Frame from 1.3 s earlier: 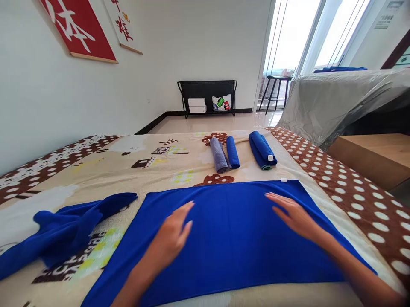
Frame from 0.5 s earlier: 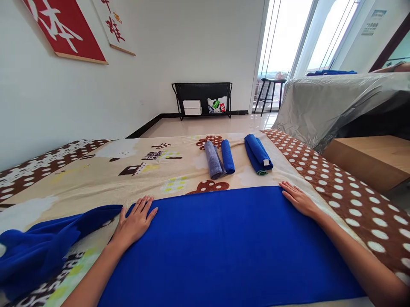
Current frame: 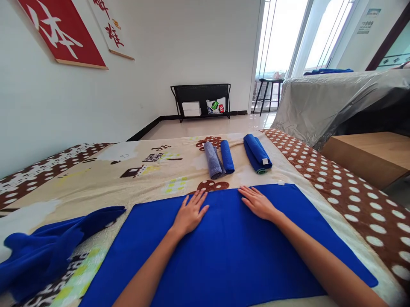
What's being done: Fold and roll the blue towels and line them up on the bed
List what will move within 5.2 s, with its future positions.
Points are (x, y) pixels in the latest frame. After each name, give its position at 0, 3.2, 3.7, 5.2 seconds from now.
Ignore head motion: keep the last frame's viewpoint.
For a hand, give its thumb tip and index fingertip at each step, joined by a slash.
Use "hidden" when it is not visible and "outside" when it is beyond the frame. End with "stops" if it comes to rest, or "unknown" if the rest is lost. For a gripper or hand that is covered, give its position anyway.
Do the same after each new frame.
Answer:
blue towel with white tag: (223, 239) (219, 264) (211, 198) (231, 239)
left hand: (207, 208)/(208, 194) (190, 152)/(185, 158) (49, 107)/(33, 105) unknown
right hand: (242, 201)/(236, 191) (346, 281)/(333, 256) (381, 95)/(366, 78) (305, 286)/(295, 269)

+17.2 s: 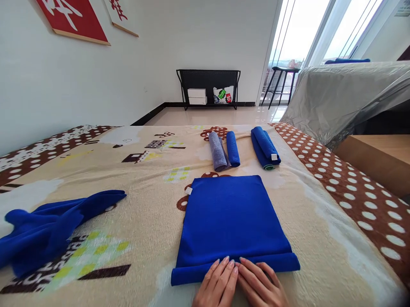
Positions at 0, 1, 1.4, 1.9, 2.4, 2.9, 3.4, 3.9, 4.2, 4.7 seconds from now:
blue towel with white tag: (232, 230) (232, 229) (231, 228) (232, 225) (231, 240) stops
left hand: (223, 285)/(234, 272) (227, 279)/(238, 254) (179, 269)/(187, 245) (183, 270)/(198, 258) (179, 291)/(192, 284) (185, 279)/(192, 256) (193, 270)/(193, 244) (198, 264)/(199, 238) (216, 269)/(223, 244) (204, 256)/(205, 232)
right hand: (252, 289)/(235, 276) (239, 275)/(232, 251) (288, 263)/(284, 237) (290, 261)/(278, 253) (294, 274)/(285, 271) (278, 273)/(276, 246) (266, 264)/(268, 236) (259, 253)/(255, 231) (240, 262)/(234, 239) (248, 248)/(248, 226)

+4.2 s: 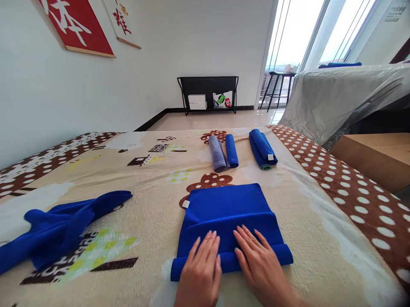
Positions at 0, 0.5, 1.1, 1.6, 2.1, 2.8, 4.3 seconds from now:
left hand: (216, 259)/(222, 236) (204, 248)/(206, 226) (189, 251)/(193, 232) (186, 265)/(201, 252) (191, 268)/(205, 256) (222, 272)/(233, 249) (215, 255)/(221, 236)
right hand: (238, 252)/(232, 232) (246, 240)/(246, 221) (276, 240)/(269, 221) (281, 254)/(268, 247) (273, 257)/(259, 252) (239, 265)/(229, 250) (249, 242)/(242, 228)

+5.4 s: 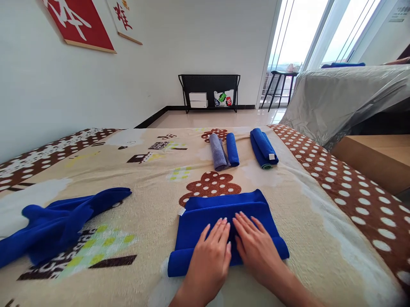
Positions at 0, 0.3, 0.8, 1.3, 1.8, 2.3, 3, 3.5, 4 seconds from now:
blue towel with white tag: (227, 234) (228, 232) (226, 230) (227, 244) (226, 242) stops
left hand: (225, 244)/(230, 224) (191, 230)/(192, 213) (184, 268)/(199, 249) (200, 259)/(212, 241) (180, 250)/(183, 238) (188, 212)/(190, 215) (187, 208)/(188, 210) (190, 217)/(187, 214) (203, 226)/(209, 206)
right hand: (241, 234)/(234, 218) (262, 220)/(261, 206) (278, 253)/(264, 243) (261, 250)/(249, 242) (273, 234)/(267, 226) (261, 208)/(262, 209) (264, 200)/(268, 205) (258, 207)/(262, 208) (250, 210)/(244, 198)

